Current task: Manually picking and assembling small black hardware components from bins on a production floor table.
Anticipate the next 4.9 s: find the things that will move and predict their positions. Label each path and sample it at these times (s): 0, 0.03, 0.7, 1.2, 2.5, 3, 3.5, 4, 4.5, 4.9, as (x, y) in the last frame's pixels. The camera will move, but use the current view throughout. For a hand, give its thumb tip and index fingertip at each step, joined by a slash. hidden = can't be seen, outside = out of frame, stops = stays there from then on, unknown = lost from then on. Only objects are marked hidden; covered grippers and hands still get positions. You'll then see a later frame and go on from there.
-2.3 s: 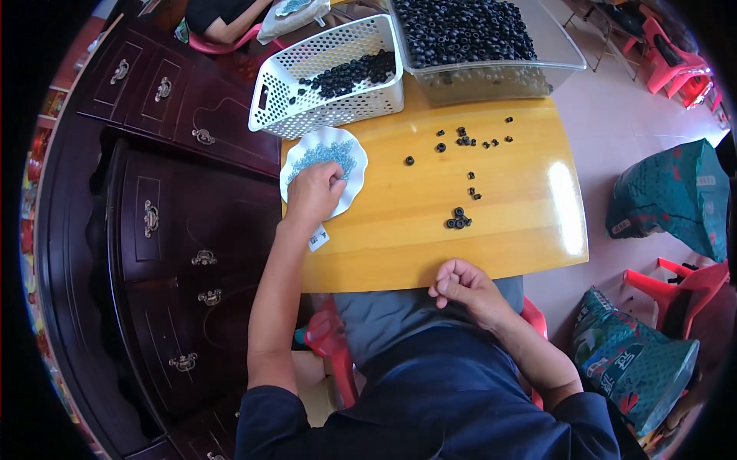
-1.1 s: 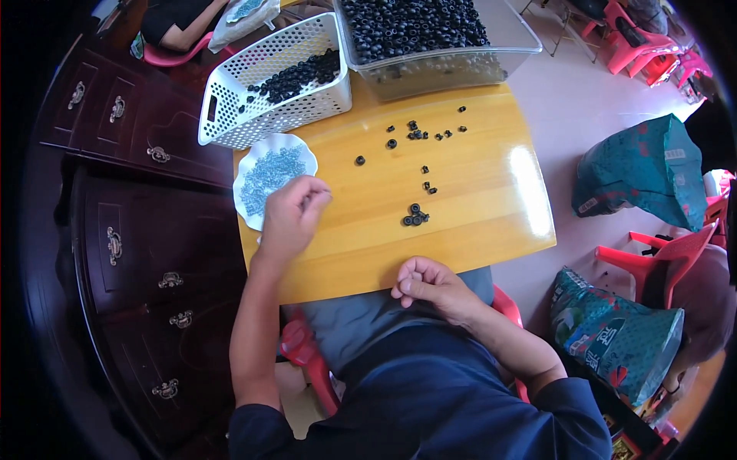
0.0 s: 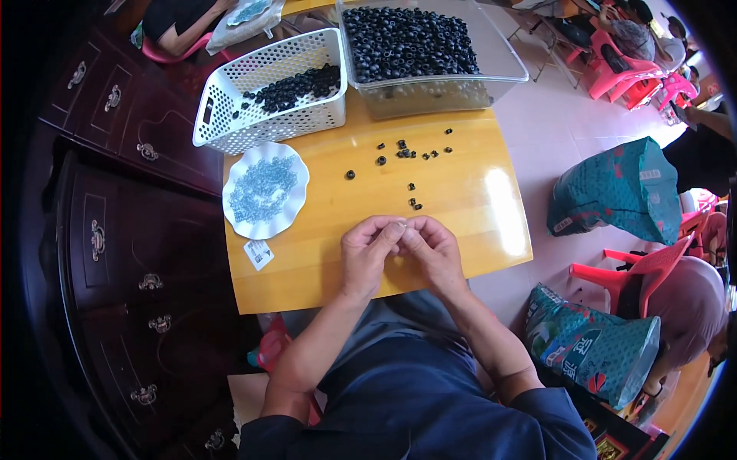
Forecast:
small black plastic insert: hidden hidden hidden hidden hidden hidden hidden (378, 146) (386, 168) (415, 231)
left hand: (397, 225)/(401, 223) (397, 226)/(401, 224) (368, 230)/(369, 233) (365, 238)/(365, 240) (404, 245)/(401, 238) (410, 254)/(410, 245) (403, 254)/(402, 243) (377, 151)/(376, 139) (381, 172)/(382, 167) (405, 234)/(409, 226)
right hand: (405, 231)/(402, 232) (405, 231)/(402, 233) (430, 197)/(432, 195) (441, 186)/(440, 180) (424, 245)/(419, 238) (422, 249)/(414, 240) (421, 256)/(411, 247) (428, 237)/(414, 229) stops

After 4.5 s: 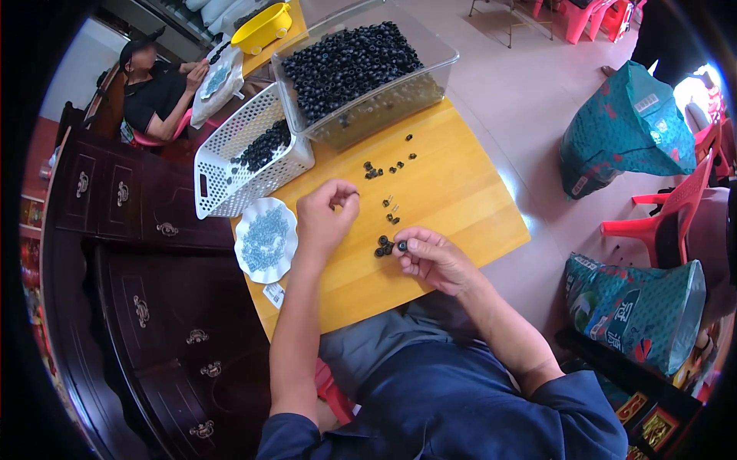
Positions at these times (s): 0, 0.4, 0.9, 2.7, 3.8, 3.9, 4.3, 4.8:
round black plastic cap: (402, 245) (397, 250) (396, 253) (394, 251) (391, 265) (392, 261) stops
small black plastic insert: (356, 193) (390, 247) (393, 253) (391, 251) hidden hidden hidden hidden
left hand: (352, 198)/(352, 193) (382, 251)/(383, 243) (387, 258)/(385, 250) (386, 257)/(384, 250) (390, 273)/(388, 261) (390, 268)/(387, 259) (387, 260)/(386, 251) (391, 261)/(389, 252)
right hand: (411, 242)/(399, 239) (408, 246)/(396, 241) (405, 250)/(397, 245) (405, 249)/(400, 243) (399, 265)/(400, 257) (400, 262)/(399, 254) (401, 256)/(398, 248) (404, 255)/(400, 247)

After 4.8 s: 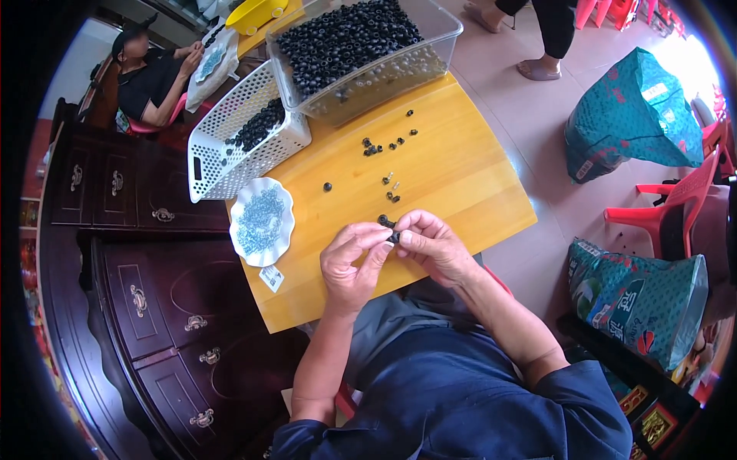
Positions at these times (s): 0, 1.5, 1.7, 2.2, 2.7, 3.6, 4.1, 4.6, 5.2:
round black plastic cap: (394, 237) (394, 246) (393, 245) (395, 248) (397, 248) (285, 165) hidden hidden hidden
round black plastic cap: (327, 186) (327, 186) (327, 186) (327, 186) (327, 186) (327, 186) (327, 186) (325, 198) (392, 239)
left hand: (390, 241)/(388, 232) (397, 259)/(396, 239) (397, 256)/(396, 238) (400, 258)/(399, 239) (405, 259)/(401, 243) (293, 175)/(289, 159) (315, 204)/(311, 190) (328, 198)/(327, 192) (392, 244)/(391, 231)
right hand: (405, 236)/(400, 227) (403, 243)/(407, 237) (402, 241)/(407, 236) (404, 243)/(409, 238) (405, 245)/(412, 237) (404, 245)/(404, 240) (401, 238)/(403, 236) (387, 240)/(387, 238) (392, 216)/(385, 225)

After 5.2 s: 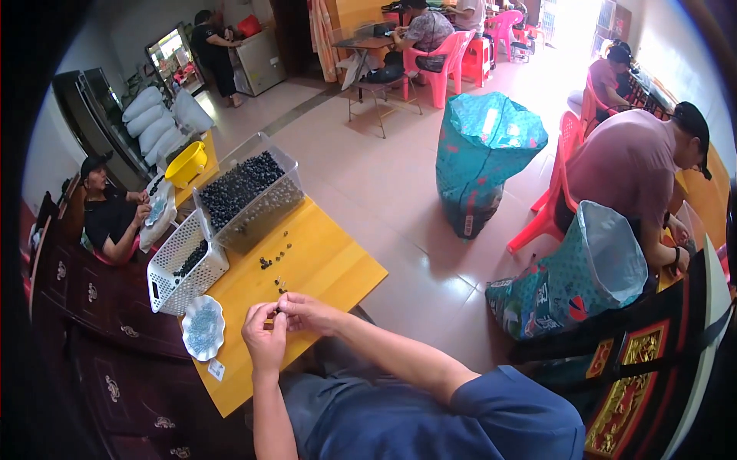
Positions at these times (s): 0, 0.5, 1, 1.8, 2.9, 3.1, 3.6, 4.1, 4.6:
round black plastic cap: (278, 309) (308, 280) (308, 275) (293, 293) (285, 338) (289, 328) (302, 296) (295, 305) (288, 311)
tiny metal spring: hidden hidden hidden (283, 312) (282, 338) hidden hidden hidden hidden
left hand: (281, 314)/(277, 306) (278, 304)/(273, 295) (285, 282)/(283, 281) (277, 312)/(279, 311) (281, 338)/(280, 333) (284, 338)/(282, 332) (272, 294)/(268, 289) (278, 281)/(278, 275) (264, 310)/(263, 307)
right hand: (281, 300)/(280, 309) (312, 269)/(309, 271) (311, 265)/(302, 268) (298, 289)/(290, 284) (292, 327)/(287, 328) (293, 326)/(290, 326) (310, 290)/(301, 289) (303, 301)/(294, 300) (298, 305)/(289, 304)

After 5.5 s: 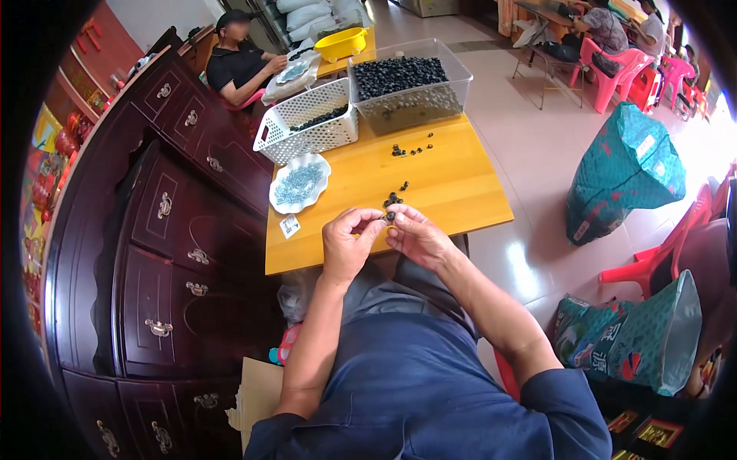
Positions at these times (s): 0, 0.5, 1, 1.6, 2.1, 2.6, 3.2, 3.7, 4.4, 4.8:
round black plastic cap: (390, 216) (387, 220) (385, 222) (381, 225) (377, 236) (376, 242) (377, 243) (378, 243) (381, 237) hidden
left hand: (381, 221)/(379, 217) (381, 225)/(378, 219) (380, 227)/(380, 222) (377, 231)/(375, 225) (379, 243)/(373, 232) (381, 257)/(383, 237) (385, 255)/(383, 241) (385, 254)/(383, 243) (388, 247)/(386, 238) (386, 242)/(385, 236)
right hand: (399, 216)/(391, 210) (397, 220)/(389, 215) (394, 221)/(388, 217) (389, 222)/(385, 221) (387, 230)/(381, 226) (383, 239)/(383, 228) (384, 240)/(383, 230) (384, 241)/(384, 231) (388, 229)/(386, 228) (389, 231)/(388, 227)

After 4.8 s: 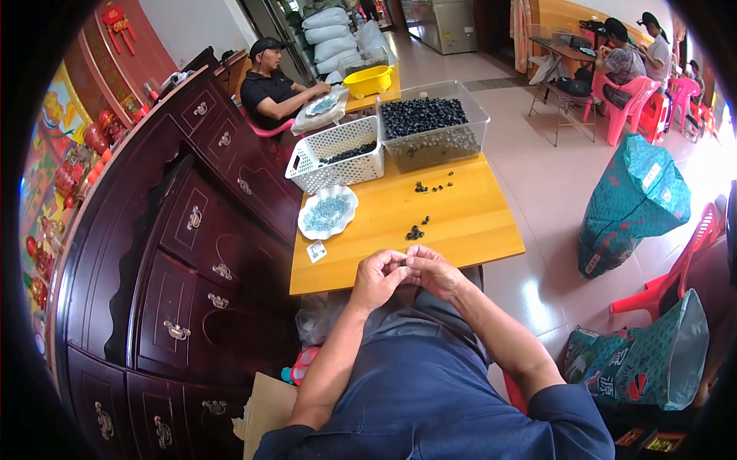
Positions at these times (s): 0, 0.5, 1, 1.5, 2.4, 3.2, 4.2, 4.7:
left hand: (408, 270)/(406, 264) (407, 270)/(406, 264) (408, 270)/(408, 264) (358, 207)/(359, 204) (375, 174)/(379, 170) (416, 209)/(418, 205) (427, 197)/(426, 193) (380, 238)/(380, 237)
right hand: (411, 260)/(409, 256) (411, 259)/(410, 258) (408, 259)/(408, 258) (407, 267)/(408, 267) (423, 259)/(427, 259) (420, 260)/(423, 257) (421, 259)/(423, 257) (428, 246)/(428, 241)

